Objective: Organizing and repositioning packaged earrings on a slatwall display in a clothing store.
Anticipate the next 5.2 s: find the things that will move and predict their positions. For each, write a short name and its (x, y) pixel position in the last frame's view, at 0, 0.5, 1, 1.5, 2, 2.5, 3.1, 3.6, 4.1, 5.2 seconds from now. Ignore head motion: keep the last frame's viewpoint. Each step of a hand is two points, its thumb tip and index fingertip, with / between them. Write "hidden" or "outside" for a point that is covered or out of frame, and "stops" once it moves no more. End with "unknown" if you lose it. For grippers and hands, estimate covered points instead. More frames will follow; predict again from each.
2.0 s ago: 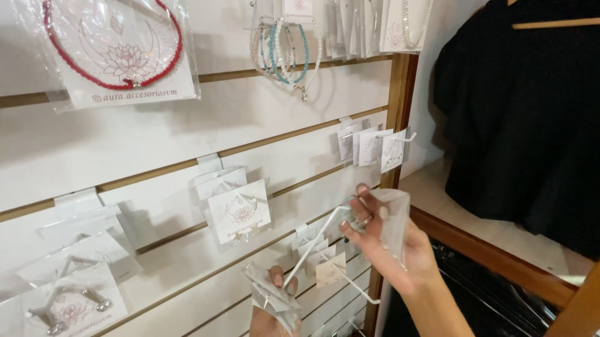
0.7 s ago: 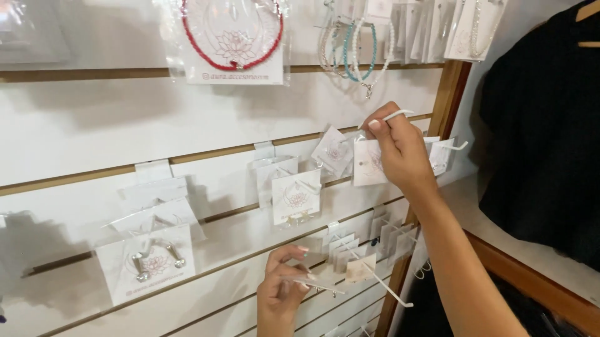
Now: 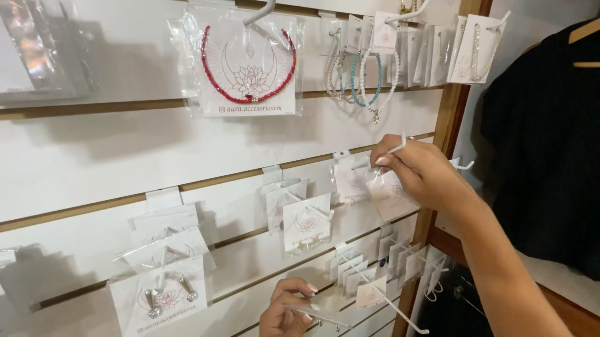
white metal slatwall hook: (375, 159) (379, 182) stops
bagged white lotus earring card: (358, 182) (346, 176) (343, 177) (362, 188) (375, 197) (353, 182) stops
lotus card with round silver earrings: (391, 197) (385, 242) (378, 215) (401, 233) (409, 240) (380, 222) (399, 242) (396, 321) (437, 310) (498, 301)
white lotus earring card: (319, 316) (323, 319) (324, 312) (325, 310) (326, 310) (328, 302) (333, 300) (351, 287) (391, 274) (458, 266)
earring card in shiny clear bag: hidden hidden hidden hidden hidden hidden (305, 302) (326, 302) (339, 300) (419, 208)
left hand: (310, 308)/(314, 309) (317, 313)/(320, 313) (316, 308)/(321, 306) (311, 307)/(313, 308) (311, 303)/(316, 299) (312, 293)/(318, 290) (318, 290)/(324, 285) (330, 286)/(333, 285) (335, 287)/(337, 285) (413, 179)/(390, 211)
right hand: (383, 157)/(381, 169) (378, 196)/(370, 173) (356, 184)/(360, 179) (381, 191)/(383, 205) (391, 195)/(390, 207) (374, 183)/(374, 196) (391, 194)/(379, 204) (359, 275)/(355, 282) (401, 256)/(399, 262) (474, 251)/(467, 254)

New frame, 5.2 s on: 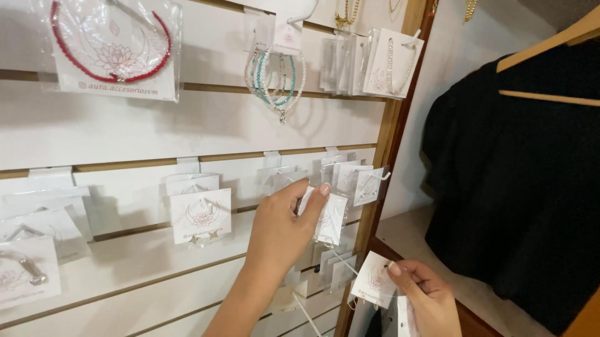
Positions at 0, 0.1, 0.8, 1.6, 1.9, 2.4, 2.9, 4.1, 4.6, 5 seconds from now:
lotus card with round silver earrings: (406, 317) (406, 316) (376, 294) (388, 319) outside outside outside (365, 261) (381, 268) (369, 259)
white lotus earring card: (376, 280) (375, 280) (353, 272) (364, 286) (374, 291) (395, 330) (380, 333) (332, 246) (335, 252) (328, 248)
earring card in shiny clear bag: (326, 216) (325, 216) (320, 218) (327, 220) (333, 219) (327, 224) (326, 225) (302, 226) (310, 230) (309, 234)
left hand: (325, 187)/(299, 218) (326, 186)/(298, 216) (320, 189)/(299, 219) (323, 194)/(289, 217) (324, 195)/(303, 223) (311, 194)/(301, 228) (318, 201)/(299, 223) (312, 199)/(294, 233) (314, 202)/(304, 230) (315, 206)/(287, 235)
right hand: (392, 266)/(387, 269) (391, 265)/(387, 268) (366, 259)/(361, 266) (383, 274)/(376, 282) (395, 280)/(390, 292) (414, 313)/(412, 327) (398, 314)/(394, 326) (334, 218)/(343, 233) (332, 219)/(353, 233) (328, 220)/(341, 233)

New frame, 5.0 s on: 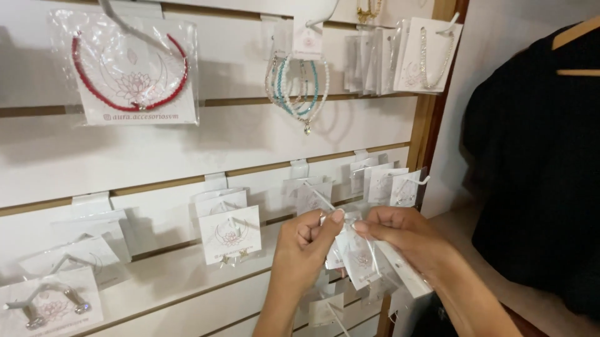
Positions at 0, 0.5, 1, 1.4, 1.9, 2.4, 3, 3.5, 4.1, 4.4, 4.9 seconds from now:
lotus card with round silver earrings: (405, 269) (378, 253) (378, 270) (400, 291) (396, 310) (414, 313) (411, 319) (404, 315) (417, 298) (394, 259) (392, 255)
white lotus earring card: (359, 257) (349, 249) (341, 241) (362, 256) (349, 269) (368, 267) (370, 270) (363, 276) (367, 257) (344, 229) (344, 230)
earring card in shiny clear bag: (337, 245) (338, 227) (323, 208) (318, 205) (313, 205) (314, 211) (322, 213) (322, 212) (322, 212) (316, 213) (312, 199)
left hand: (341, 215)/(314, 247) (322, 200)/(316, 225) (326, 205)/(331, 203) (318, 215)/(317, 210) (344, 278)/(342, 291) (310, 230)/(301, 236) (311, 246)/(308, 243) (279, 273)/(311, 261) (300, 285)/(316, 274) (323, 227)/(325, 255) (312, 202)/(312, 221)
right hand: (357, 227)/(372, 241) (347, 207)/(351, 217) (351, 222)/(360, 238) (370, 233)/(369, 244) (361, 246)/(359, 256) (384, 242)/(380, 251) (386, 248)/(384, 264) (376, 255)/(375, 267) (380, 237)/(379, 246) (350, 196)/(358, 214) (348, 201)/(351, 208)

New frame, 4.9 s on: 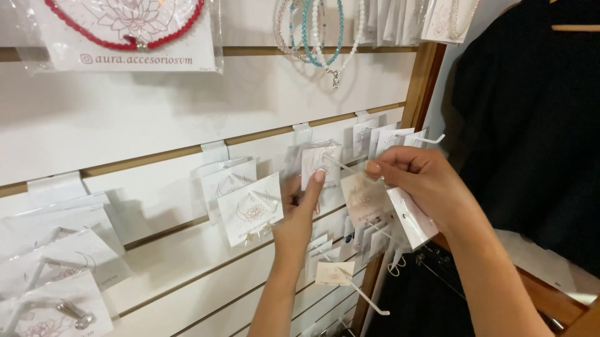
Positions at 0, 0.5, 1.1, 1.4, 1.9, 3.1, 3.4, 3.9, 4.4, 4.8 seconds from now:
lotus card with round silver earrings: (412, 217) (397, 229) (375, 268) (383, 245) (378, 202) (378, 198) (364, 202) stops
white lotus earring card: (366, 197) (344, 184) stops
left hand: (320, 169)/(319, 190) (309, 237)/(320, 250) (359, 268)/(352, 269) (363, 234)/(343, 262) (363, 182)/(347, 212) (348, 215)/(331, 201) (339, 215)/(337, 207) (317, 186)/(306, 172) (316, 185)/(311, 178) (327, 186)/(321, 181)
right hand: (366, 167)/(368, 173) (382, 169)/(377, 165) (376, 245)/(372, 247) (384, 222)/(385, 237) (380, 172)/(376, 178) (396, 182)/(397, 190) (386, 191)/(388, 198) (402, 193)/(387, 205) (409, 200)/(394, 210) (409, 201)/(394, 208)

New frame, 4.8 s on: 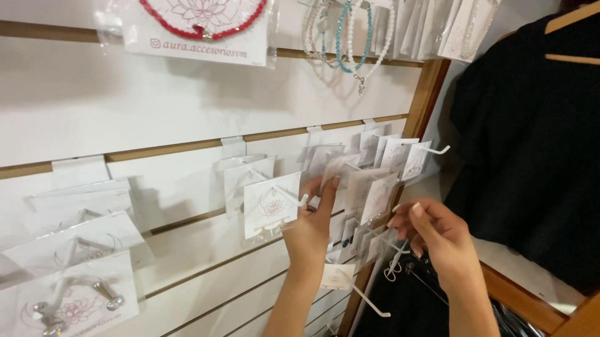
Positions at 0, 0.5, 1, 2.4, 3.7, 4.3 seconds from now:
left hand: (336, 189)/(329, 184) (355, 211)/(342, 201) (328, 182)/(322, 171) (348, 211)/(337, 203) (305, 298)/(299, 291) (350, 277)/(346, 279)
right hand: (414, 208)/(398, 214) (431, 239)/(411, 251) (427, 181)/(420, 166) (415, 161)/(400, 157) (460, 170)/(452, 162) (427, 160)/(428, 154)

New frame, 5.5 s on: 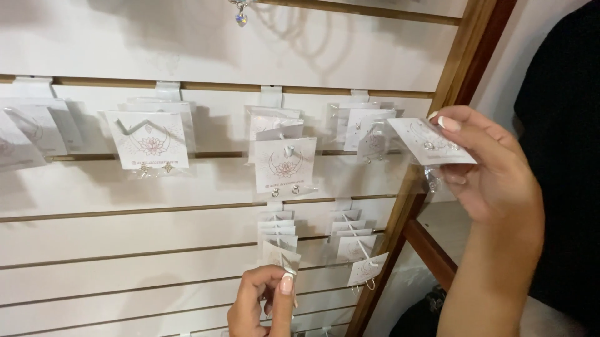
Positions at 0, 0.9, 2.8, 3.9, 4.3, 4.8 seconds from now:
bagged card with silver studs: (429, 141) (430, 148) hidden (427, 165) (413, 155) (389, 136)
small white packaged earring card: (427, 174) (433, 180) (453, 157) (480, 211) (452, 193) (431, 184)
left hand: (288, 280)/(289, 281) (406, 140)/(413, 173) unknown
right hand: (446, 130)/(432, 120) (449, 127)/(444, 118) (458, 138)/(448, 146) (447, 146)/(448, 169) (427, 138)/(425, 144) (410, 133)/(405, 130)

